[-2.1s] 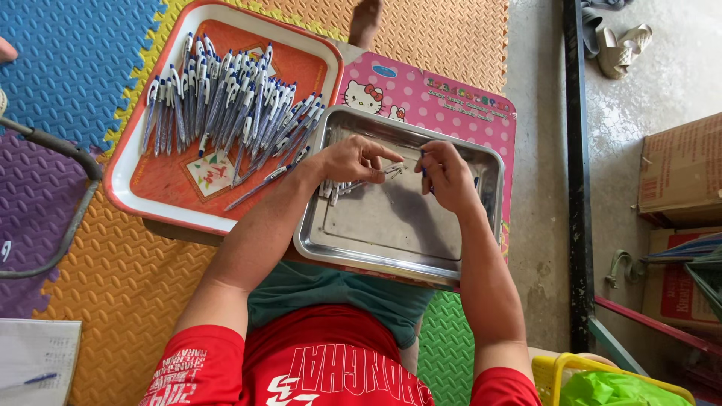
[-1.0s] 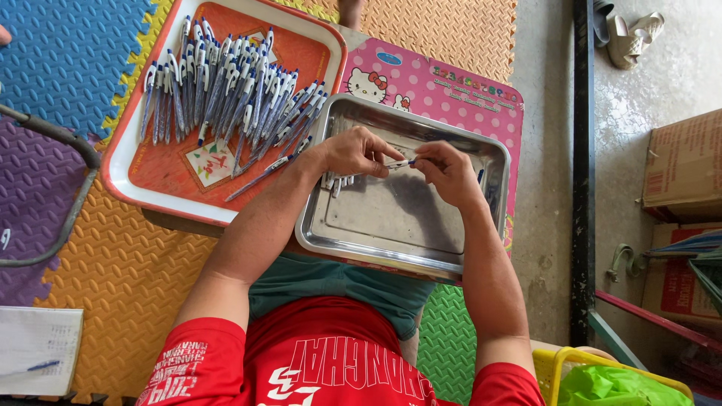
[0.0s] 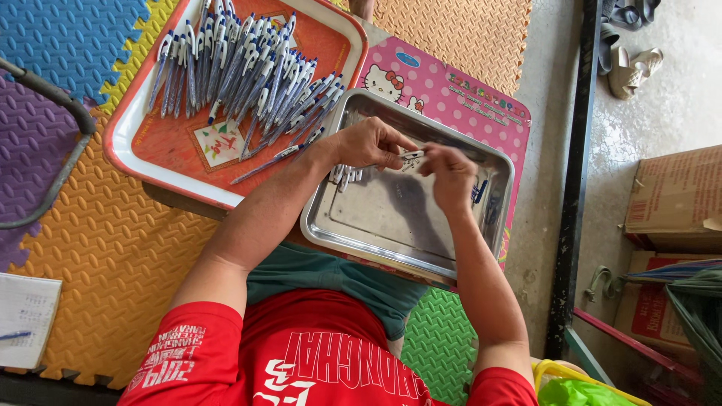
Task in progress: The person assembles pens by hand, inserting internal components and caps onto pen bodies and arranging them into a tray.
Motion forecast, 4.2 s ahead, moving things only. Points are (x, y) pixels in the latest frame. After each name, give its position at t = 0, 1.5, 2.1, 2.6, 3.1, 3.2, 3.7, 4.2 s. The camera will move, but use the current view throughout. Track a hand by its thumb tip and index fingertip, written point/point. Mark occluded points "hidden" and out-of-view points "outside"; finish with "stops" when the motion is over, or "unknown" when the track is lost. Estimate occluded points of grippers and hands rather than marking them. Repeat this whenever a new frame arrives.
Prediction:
right hand: (431, 149)/(426, 147) (448, 145)/(441, 143) (431, 149)/(428, 147) (432, 145)/(428, 144) (442, 145)/(433, 146) (442, 146)/(435, 147) (450, 146)/(443, 144) (430, 150)/(426, 149)

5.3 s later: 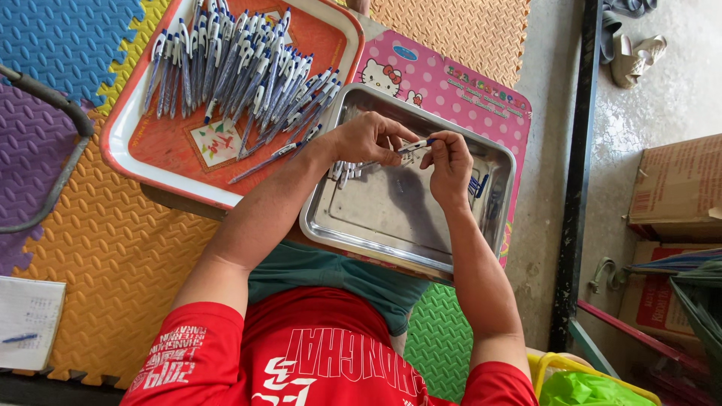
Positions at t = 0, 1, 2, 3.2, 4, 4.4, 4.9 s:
clear pen with white clip: (397, 152) (396, 154) (396, 152) (392, 149) (273, 43) hidden hidden
left hand: (400, 164)/(419, 140) (399, 166)/(419, 142) (401, 165)/(417, 140) (397, 156)/(413, 137) (287, 56)/(285, 27) (316, 47)/(320, 40) (353, 153)/(350, 156)
right hand: (440, 139)/(434, 137) (445, 139)/(439, 137) (433, 140)/(426, 137) (424, 142)/(421, 129) (395, 185)/(405, 185) (405, 183)/(404, 183) (401, 184)/(395, 170)

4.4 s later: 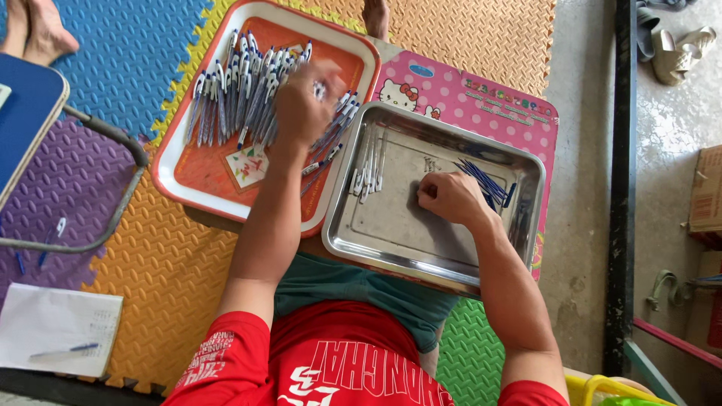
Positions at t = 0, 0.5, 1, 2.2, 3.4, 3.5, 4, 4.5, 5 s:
clear pen with white clip: hidden hidden (403, 160) (406, 173) (408, 172) (407, 172) (407, 175) (405, 180) (404, 181)
thin blue ink refill: hidden hidden hidden hidden (487, 157) (480, 152) (466, 167) (454, 173) hidden
left hand: (335, 75)/(338, 68) (376, 170)/(374, 172) (420, 167)/(421, 163) (424, 173)/(422, 183) (421, 161)/(430, 163) (419, 163)/(430, 162) (419, 165)/(421, 179) (419, 170)/(416, 185) (419, 171)/(421, 182)
right hand: (427, 196)/(426, 197) (424, 197)/(417, 184) (456, 152)/(454, 146) (499, 141)/(488, 135) (504, 179)/(500, 170) (501, 171)/(493, 159) (495, 173)/(485, 165) (480, 174)/(471, 167) (521, 174)/(523, 169)

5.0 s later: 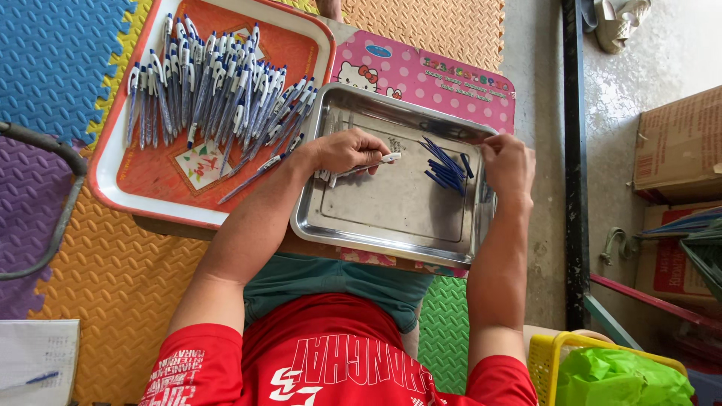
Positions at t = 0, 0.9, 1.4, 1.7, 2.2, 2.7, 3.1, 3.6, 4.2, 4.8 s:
clear pen with white clip: (369, 165) (366, 157) (373, 148) (373, 154) (374, 169) (370, 155) stops
blue pen plunger cap: hidden (418, 141) (410, 141) (407, 149) (403, 169) (408, 139) (408, 135) (405, 136) hidden hidden
left hand: (383, 153)/(387, 165) (381, 143)/(387, 151) (380, 138)/(390, 143) (381, 145)/(390, 152) (381, 164)/(388, 170) (383, 144)/(387, 151) (382, 143)/(390, 147) (384, 143)/(391, 147) (383, 141)/(392, 141) (382, 140)/(393, 140)
right hand: (482, 148)/(484, 143) (423, 139)/(412, 131) (417, 140)/(413, 134) (416, 148)/(408, 144) (404, 166)/(400, 156) (420, 133)/(422, 122) (419, 127)/(421, 124) (407, 131)/(412, 129) (406, 132)/(402, 123) (399, 131)/(395, 124)

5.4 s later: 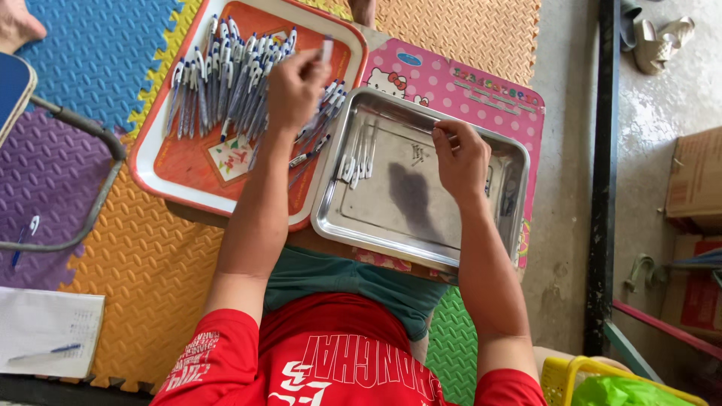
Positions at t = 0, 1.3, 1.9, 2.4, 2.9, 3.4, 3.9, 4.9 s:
clear pen with white clip: (315, 73) (267, 80) (264, 91) stops
clear pen with white clip: hidden hidden (398, 143) (396, 146) (391, 160) stops
left hand: (324, 62)/(331, 59) (302, 98)/(315, 92) (405, 150)/(409, 139) (401, 150)/(412, 134) (397, 156)/(413, 141) (397, 156)/(419, 141) (399, 155)/(421, 143) (398, 154)/(417, 148)
right hand: (438, 132)/(437, 128) (438, 136)/(432, 125) (427, 133)/(427, 118) (415, 163)/(415, 164) (436, 127)/(438, 122) (429, 136)/(431, 131) (439, 139)/(433, 135) (485, 149)/(485, 147)

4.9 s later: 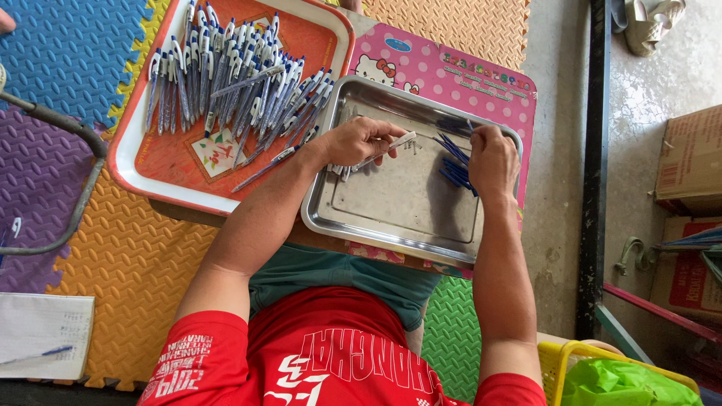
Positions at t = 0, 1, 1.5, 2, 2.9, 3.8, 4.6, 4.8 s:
clear pen with white clip: (384, 151) (379, 165) (384, 159) (382, 163) (387, 146) (384, 151) (384, 143) (384, 142)
thin blue ink refill: (470, 127) (426, 164) hidden hidden hidden hidden hidden hidden
blue pen plunger cap: hidden hidden hidden (455, 174) (434, 132) (428, 143) (419, 132) (418, 129)
left hand: (389, 143)/(408, 136) (385, 163)/(402, 167) (387, 156)/(410, 152) (388, 160)/(410, 149) (386, 143)/(408, 134) (387, 148)/(405, 143) (389, 141)/(404, 131) (389, 140)/(403, 132)
right hand: (477, 137)/(477, 134) (434, 142)/(419, 132) (464, 132)/(468, 141) (454, 181)/(458, 179) (456, 129)/(444, 129) (446, 134)/(436, 139) (421, 123)/(421, 133) (422, 121)/(421, 132)

